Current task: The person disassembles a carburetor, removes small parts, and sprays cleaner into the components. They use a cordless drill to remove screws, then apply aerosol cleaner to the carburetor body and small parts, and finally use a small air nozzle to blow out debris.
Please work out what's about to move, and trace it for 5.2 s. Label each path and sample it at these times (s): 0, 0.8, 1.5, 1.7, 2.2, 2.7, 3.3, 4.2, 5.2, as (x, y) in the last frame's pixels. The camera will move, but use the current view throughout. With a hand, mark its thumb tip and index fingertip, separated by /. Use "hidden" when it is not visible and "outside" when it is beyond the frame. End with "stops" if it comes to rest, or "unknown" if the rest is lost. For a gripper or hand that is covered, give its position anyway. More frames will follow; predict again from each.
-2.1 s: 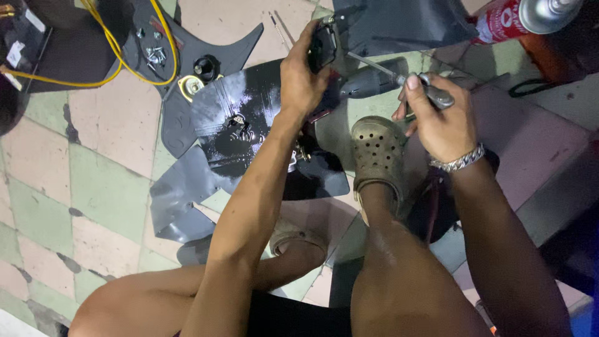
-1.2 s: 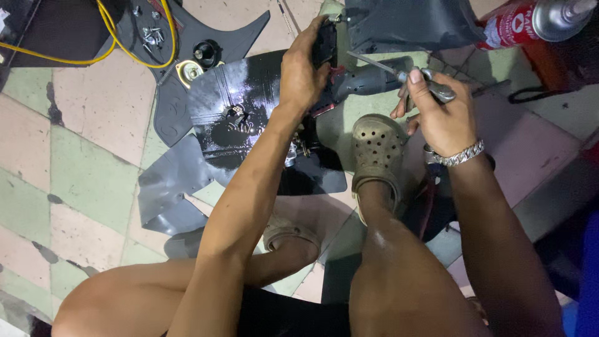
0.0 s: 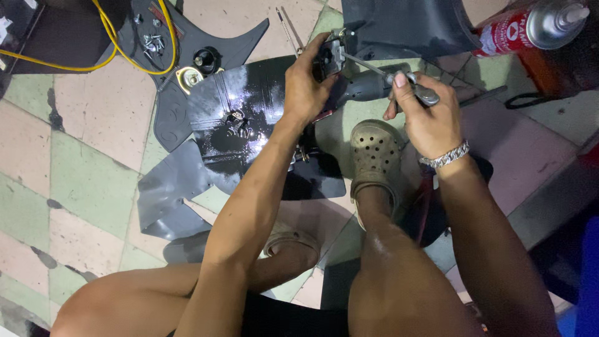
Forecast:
metal carburetor float bowl: (333, 54) (336, 58) (366, 81) (370, 83) (375, 83) (378, 85) (291, 60) (259, 39) (259, 39)
metal air blow gun with long nozzle: (398, 81) (421, 84) (451, 116) (454, 116) (454, 114) (453, 115) (433, 107) (399, 120) (374, 150)
left hand: (337, 80)/(324, 33) (344, 86)/(327, 37) (368, 117)/(356, 51) (371, 119)/(359, 53) (376, 120)/(366, 55) (377, 121)/(368, 59) (291, 94)/(274, 45) (176, 147)/(165, 130) (191, 209)/(181, 206)
right hand: (396, 76)/(390, 101) (423, 84)/(408, 99) (461, 118)/(437, 131) (465, 118)/(440, 130) (466, 118)/(441, 130) (464, 118)/(440, 130) (442, 109)/(421, 120) (411, 129)/(412, 144) (379, 152)/(381, 152)

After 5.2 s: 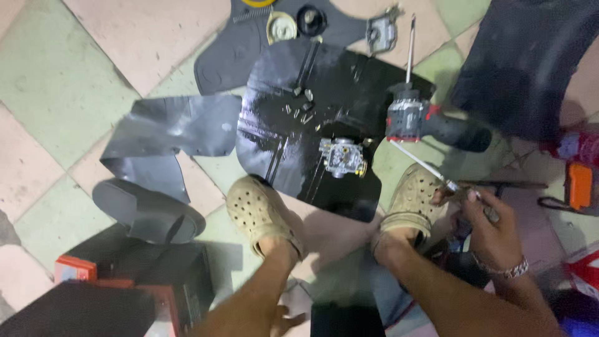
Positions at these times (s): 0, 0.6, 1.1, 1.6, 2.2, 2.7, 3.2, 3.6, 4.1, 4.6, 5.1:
metal air blow gun with long nozzle: (457, 189) (435, 176) (442, 164) (443, 160) (441, 175) (436, 148) stops
red aerosol can with straw: (580, 147) (580, 147) (580, 147) (580, 147) (580, 147) (580, 147) outside (516, 169) (237, 193) (229, 181) (227, 177)
small black carburetor float: (303, 96) (303, 92) (319, 115) (316, 116) (303, 125) (301, 106) stops
small brass carburetor jet: hidden hidden hidden hidden hidden hidden (337, 110) (234, 129) (144, 144) (138, 138) (139, 134)
left hand: (227, 169)/(212, 160) (305, 107)/(290, 73) (322, 132)/(308, 93) (292, 111)/(312, 109) (310, 125)/(304, 113) (325, 111)/(321, 105) (338, 113)/(339, 103) (230, 135)/(231, 123) (140, 152)/(145, 139) (132, 144)/(137, 132) (134, 141)/(139, 128)
right hand: (468, 194)/(459, 194) (442, 181)/(442, 177) (450, 163)/(452, 161) (453, 160)/(466, 149) (445, 187)/(447, 186) (482, 170)/(489, 172) (588, 138)/outside (293, 202)/(273, 159) (168, 218)/(131, 171) (159, 206)/(126, 162) (154, 201)/(119, 158)

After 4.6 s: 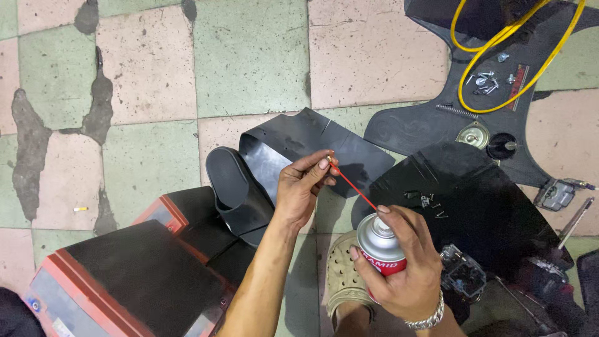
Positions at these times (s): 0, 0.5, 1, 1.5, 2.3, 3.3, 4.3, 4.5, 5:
red aerosol can with straw: (382, 248) (388, 241) (394, 241) (397, 241) (398, 247) (399, 243) (395, 245) (397, 246) (405, 214)
left hand: (324, 163)/(330, 154) (328, 162)/(334, 152) (330, 161)/(337, 151) (330, 160)/(337, 151) (325, 153)/(335, 160) (334, 163)/(338, 151) (330, 159)/(331, 159) (337, 167)/(336, 155) (339, 171)/(336, 155)
right hand: (357, 250)/(384, 207) (359, 245)/(387, 202) (362, 244)/(391, 203) (364, 243)/(394, 202) (364, 247)/(394, 205) (366, 243)/(395, 202) (365, 247)/(392, 204) (367, 245)/(395, 204) (374, 218)/(428, 177)

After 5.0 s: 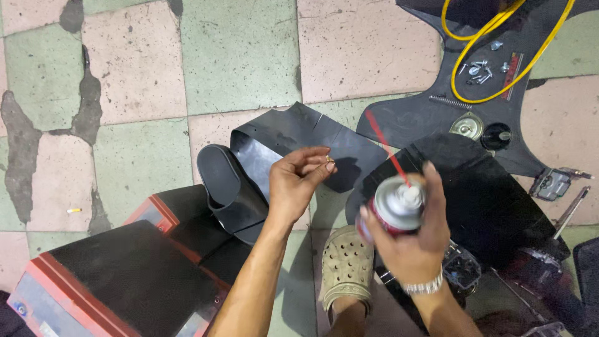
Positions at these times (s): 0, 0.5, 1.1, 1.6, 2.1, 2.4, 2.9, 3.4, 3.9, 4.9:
red aerosol can with straw: (395, 208) (372, 181) stops
small brass carburetor jet: (329, 160) (334, 172) (355, 216) (352, 213) (350, 213) (351, 220) (347, 224) (347, 225) (346, 223) (345, 230)
left hand: (331, 166)/(327, 149) (331, 177)/(331, 170) (351, 220)/(351, 205) (347, 218)/(349, 204) (346, 219)/(347, 204) (344, 225)/(350, 212) (340, 224)/(346, 216) stops
right hand: (365, 213)/(418, 169) (353, 188)/(389, 152) (367, 220)/(358, 214) (360, 220)/(353, 213) (355, 222)/(350, 214) (359, 226)/(351, 223) (356, 230)/(346, 231) (352, 232)/(346, 233) (349, 236)/(343, 234) (354, 237)/(343, 242)

